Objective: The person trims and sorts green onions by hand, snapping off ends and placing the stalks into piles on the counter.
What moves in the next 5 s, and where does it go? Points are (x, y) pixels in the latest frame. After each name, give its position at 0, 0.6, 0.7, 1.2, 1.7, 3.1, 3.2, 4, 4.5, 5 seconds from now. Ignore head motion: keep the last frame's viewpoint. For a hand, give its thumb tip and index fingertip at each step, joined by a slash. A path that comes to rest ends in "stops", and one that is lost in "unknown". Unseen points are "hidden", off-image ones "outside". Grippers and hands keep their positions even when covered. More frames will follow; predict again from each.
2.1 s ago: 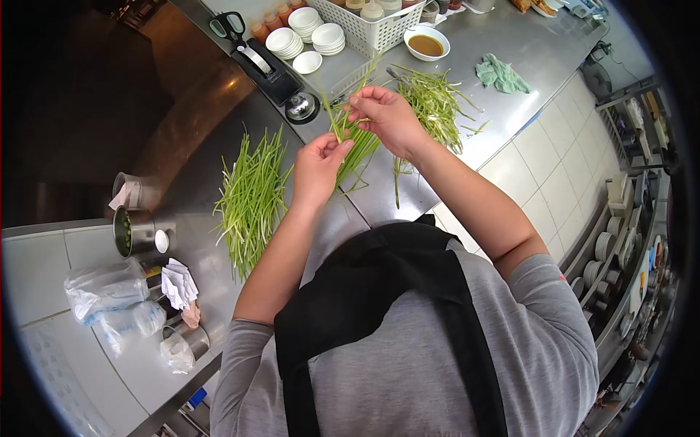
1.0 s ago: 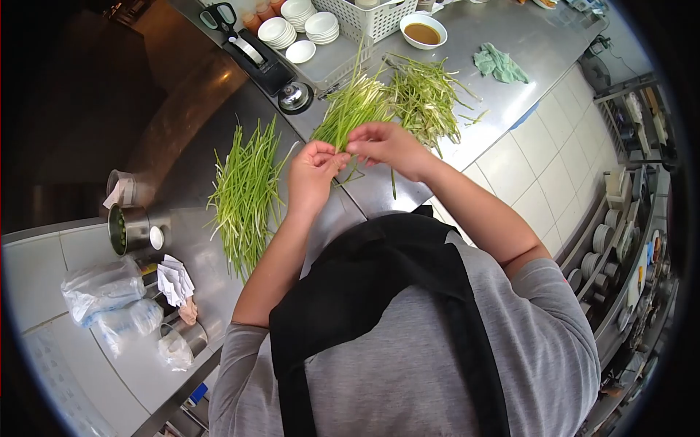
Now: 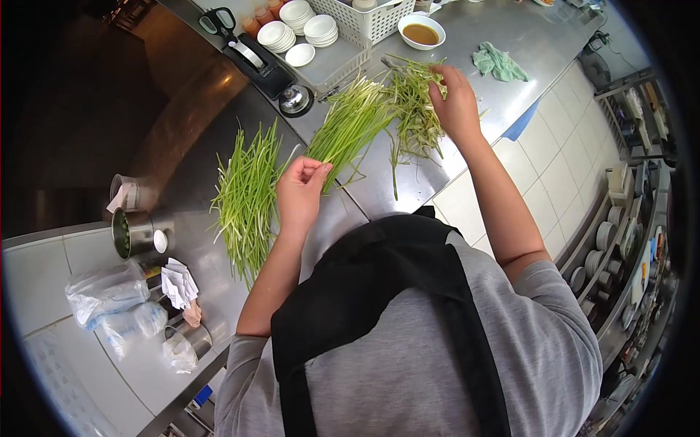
green onion stalk: (340, 156) (342, 152) (341, 152) (344, 154) (331, 150) (328, 154) (330, 155) (308, 140) (300, 137) (301, 137)
left hand: (327, 165)/(325, 169) (326, 163)/(319, 163) (326, 163)/(318, 164) (322, 167)/(320, 166) (310, 166)/(305, 168) (306, 170)/(297, 173) (307, 172)/(299, 175) (302, 167)/(295, 170) (297, 165)/(288, 168) (307, 164)/(301, 170)
right hand: (430, 80)/(432, 74) (358, 155)/(352, 144) (356, 154)/(352, 144) (356, 153)/(354, 152) (430, 79)/(425, 77) (426, 94)/(420, 85) (417, 86)/(409, 74) (412, 98)/(408, 94) (385, 114)/(378, 117) (421, 77)/(416, 83)

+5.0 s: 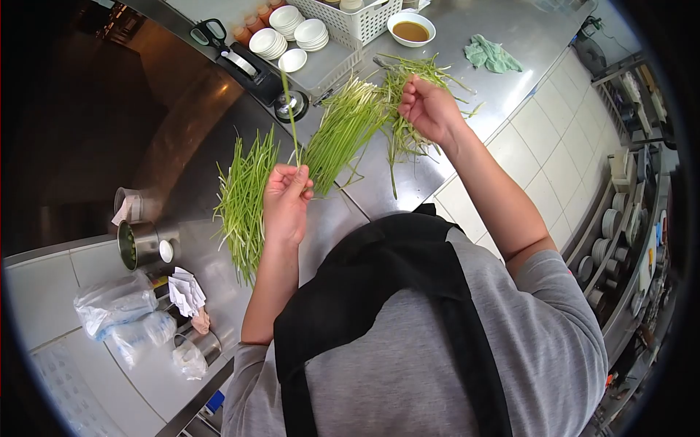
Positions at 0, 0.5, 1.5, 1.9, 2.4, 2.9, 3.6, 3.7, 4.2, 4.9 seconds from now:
green onion stalk: (295, 142) (333, 136) (327, 171) (317, 154) (305, 136) (302, 141) hidden hidden hidden hidden
green onion stalk: hidden hidden hidden hidden hidden hidden hidden hidden (364, 125) (336, 123)
left hand: (303, 169)/(297, 174) (318, 148)/(327, 150) (319, 142)/(328, 152) (229, 175)/(231, 176) (305, 161)/(315, 152) (324, 153)/(327, 148) (235, 203)/(227, 192) (235, 207)/(226, 194) (320, 177)/(317, 168) (337, 137)/(335, 129)
right hand: (411, 75)/(406, 81) (377, 103)/(372, 118) (355, 125)/(354, 136) (399, 106)/(388, 100) (341, 150)/(334, 144) (338, 166)/(338, 162) (403, 94)/(394, 83) (384, 126)/(375, 118) (361, 122)/(356, 117) (345, 128)/(343, 130)

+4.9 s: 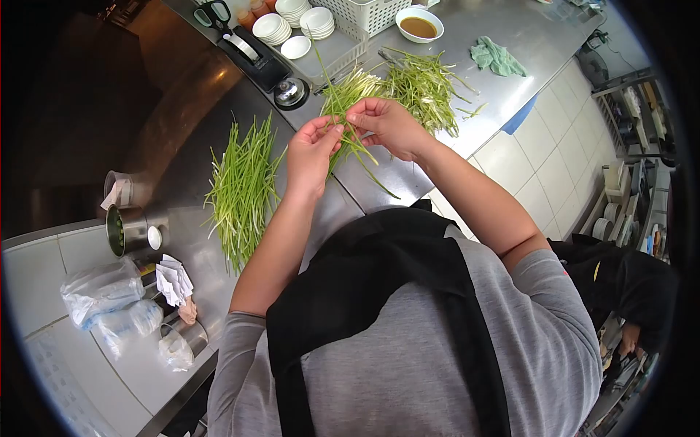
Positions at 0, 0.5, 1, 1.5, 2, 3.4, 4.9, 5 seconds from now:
green onion stalk: (339, 113) (371, 101) (368, 111) (366, 121) (331, 132) hidden hidden hidden
green onion stalk: (361, 160) (361, 170) (361, 167) (365, 173) (365, 173) (365, 173) (346, 153) (331, 153)
left hand: (339, 126)/(337, 119) (326, 155)/(316, 141) (333, 156)/(324, 141) (327, 148)/(320, 131) (336, 131)/(344, 132) (234, 189)/(227, 185) (334, 149)/(348, 150) (325, 146)/(337, 143)
right hand: (349, 118)/(346, 120) (371, 97)/(366, 98) (343, 145)/(358, 155) (367, 111)/(361, 124) (354, 160)/(351, 170) (396, 108)/(391, 93) (372, 159)/(368, 161) (372, 165)/(368, 167)

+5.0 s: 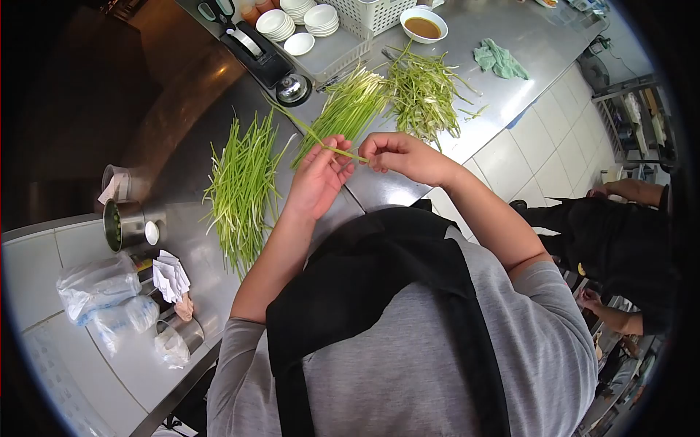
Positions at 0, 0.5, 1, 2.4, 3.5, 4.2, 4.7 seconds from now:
green onion stalk: (334, 150) (348, 142) (310, 140) hidden hidden hidden hidden
green onion stalk: hidden hidden hidden (356, 170) (290, 157) (300, 155) (336, 154)
left hand: (328, 142)/(340, 140) (310, 136)/(330, 137) (316, 139)/(334, 134) (361, 182)/(366, 197) (302, 163)/(313, 157) (314, 169)/(319, 156) (341, 163)/(346, 158)
right hand: (375, 163)/(371, 165) (376, 154)/(375, 158) (399, 113)/(399, 112) (366, 127)/(346, 112) (367, 168)/(364, 159) (376, 172)/(370, 169) (351, 174)/(351, 173)

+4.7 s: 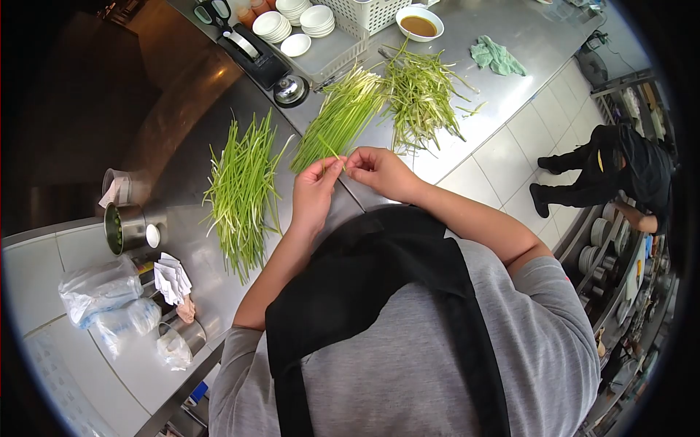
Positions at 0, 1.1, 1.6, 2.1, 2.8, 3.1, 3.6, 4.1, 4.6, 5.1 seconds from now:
green onion stalk: hidden hidden (357, 89) (324, 121) (353, 118) (325, 123) (357, 160) (347, 160) (337, 160) (305, 140)
left hand: (339, 162)/(344, 157) (224, 185)/(218, 182) (292, 157)/(287, 144) (347, 148)/(350, 144) (346, 150)/(343, 136) (329, 132)/(334, 126) (332, 146)/(334, 144) (243, 169)/(236, 159) (330, 148)/(334, 148) (305, 137)/(315, 135)
right hand: (349, 173)/(349, 173) (376, 127)/(370, 123) (357, 98)/(357, 98) (347, 120)/(342, 116) (356, 119)/(353, 123) (340, 158)/(339, 161) (357, 94)/(345, 81) (374, 156)/(370, 152) (354, 122)/(353, 113) (347, 188)/(349, 190)

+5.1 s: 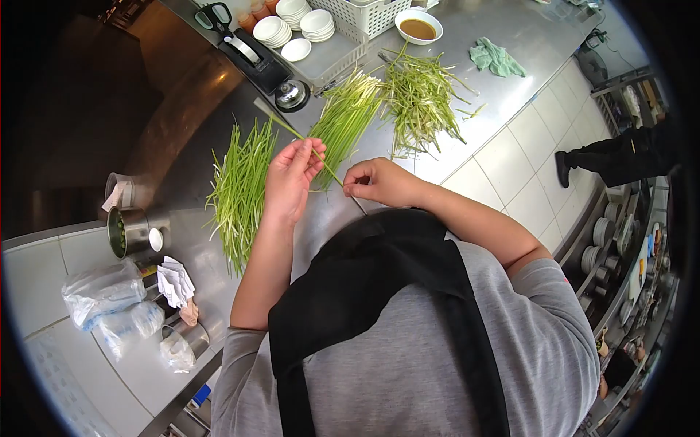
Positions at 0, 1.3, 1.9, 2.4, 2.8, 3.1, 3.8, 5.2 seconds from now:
green onion stalk: (306, 144) (335, 183) hidden hidden hidden hidden hidden hidden
green onion stalk: hidden hidden hidden hidden hidden (340, 89) (260, 174) hidden
left hand: (306, 142)/(316, 140) (330, 198)/(336, 201) (304, 183)/(309, 184) (257, 178)/(241, 159) (305, 194)/(294, 172) (302, 205)/(293, 187) (265, 176)/(277, 169) (236, 191)/(223, 180)
right hand: (348, 192)/(351, 194) (350, 174)/(342, 170) (365, 102)/(357, 101) (396, 91)/(389, 87) (368, 113)/(362, 111) (342, 89)/(341, 85) (290, 209)/(291, 212) (365, 123)/(358, 119)

